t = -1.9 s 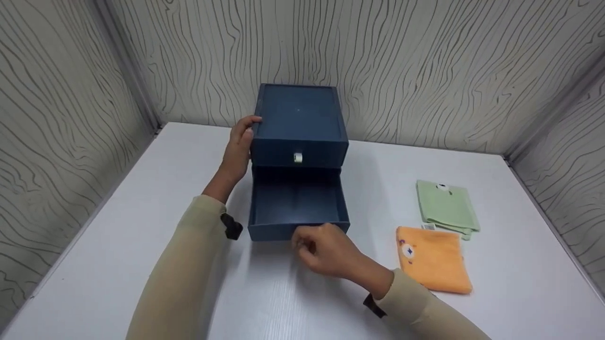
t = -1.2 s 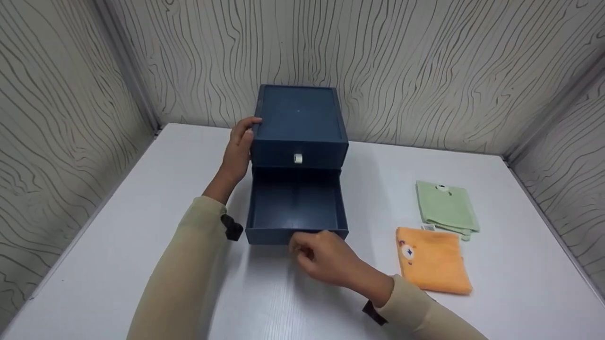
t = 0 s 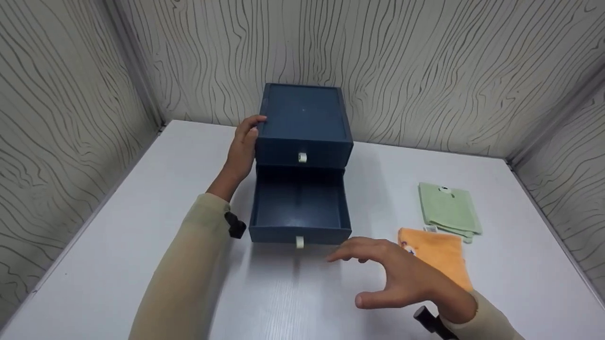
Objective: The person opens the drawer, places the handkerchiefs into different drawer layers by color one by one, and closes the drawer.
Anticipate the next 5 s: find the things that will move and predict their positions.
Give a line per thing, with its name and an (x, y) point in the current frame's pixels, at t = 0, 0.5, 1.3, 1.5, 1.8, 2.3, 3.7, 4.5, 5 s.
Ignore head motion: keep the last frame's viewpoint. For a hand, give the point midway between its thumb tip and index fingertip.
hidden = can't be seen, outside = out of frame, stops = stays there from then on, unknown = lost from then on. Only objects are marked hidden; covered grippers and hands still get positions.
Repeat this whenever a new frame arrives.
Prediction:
folded orange handkerchief: (437, 257) (437, 257) (437, 257) (437, 257) (437, 257) (419, 262) (421, 259) stops
right hand: (347, 286) (378, 275) (405, 266) (409, 267) (411, 271) (408, 278) (415, 287) (422, 288) (419, 279)

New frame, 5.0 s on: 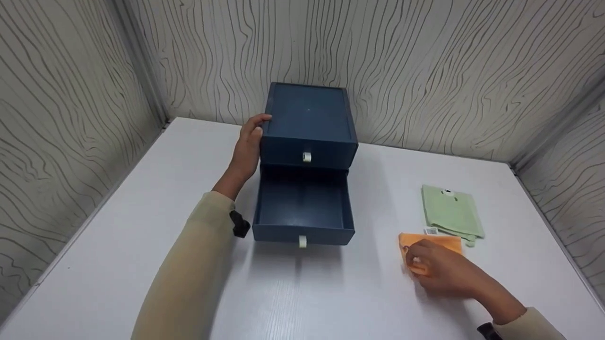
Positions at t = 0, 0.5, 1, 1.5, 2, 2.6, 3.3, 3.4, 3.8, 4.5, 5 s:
folded orange handkerchief: (427, 257) (429, 254) (427, 263) (421, 252) (413, 238) (399, 214) (377, 187) (369, 186) (339, 179) (318, 190) (302, 195)
right hand: (421, 281) (424, 277) (423, 269) (420, 257) (424, 240) (419, 220) (399, 196) (391, 195) (352, 203) (319, 210) (300, 203)

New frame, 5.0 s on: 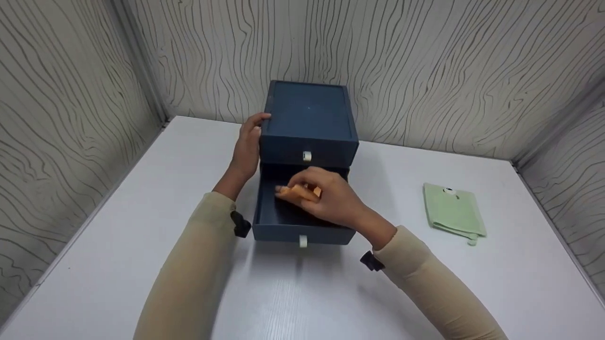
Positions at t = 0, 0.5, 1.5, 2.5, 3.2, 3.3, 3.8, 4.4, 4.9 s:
right hand: (301, 203) (298, 199) (301, 207) (319, 247) (307, 266) (305, 267) (303, 265) (306, 261) (308, 255)

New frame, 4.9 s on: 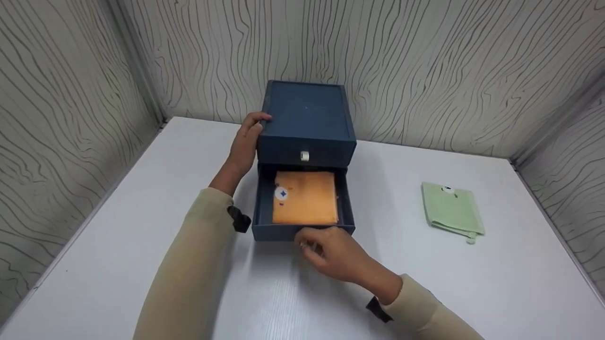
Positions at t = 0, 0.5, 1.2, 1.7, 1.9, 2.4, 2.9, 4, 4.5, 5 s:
dark blue drawer with pull tab: (303, 212) (303, 209) (303, 203) (303, 198) (302, 197) (302, 194) (302, 189) (300, 180) stops
right hand: (306, 255) (308, 251) (307, 242) (306, 232) (306, 230) (307, 226) (306, 216) (305, 204) (305, 200) (305, 196)

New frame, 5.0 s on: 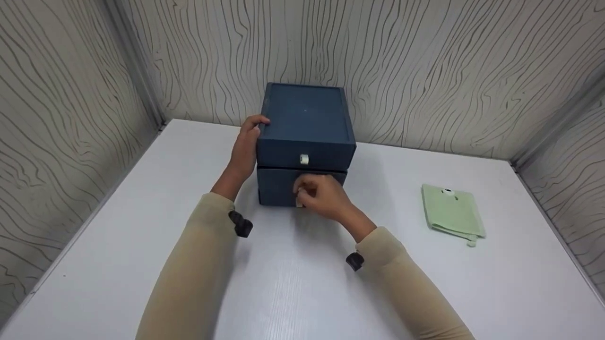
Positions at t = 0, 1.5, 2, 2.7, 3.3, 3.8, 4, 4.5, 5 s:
dark blue drawer with pull tab: (292, 198) (292, 198) (294, 199) (298, 202) (298, 208) (298, 211) (298, 214) (298, 218) (299, 222)
right hand: (304, 199) (302, 218) (302, 217) (305, 223) (305, 232) (306, 241) (306, 245) (304, 256) (304, 264)

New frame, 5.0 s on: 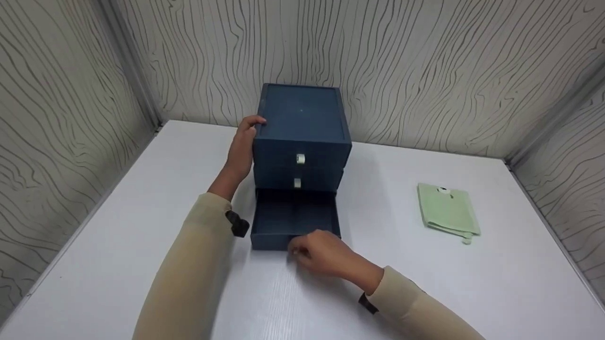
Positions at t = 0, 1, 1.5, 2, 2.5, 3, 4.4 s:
right hand: (301, 263) (299, 269) (336, 237) (394, 207) (423, 211) (427, 221) (436, 224)

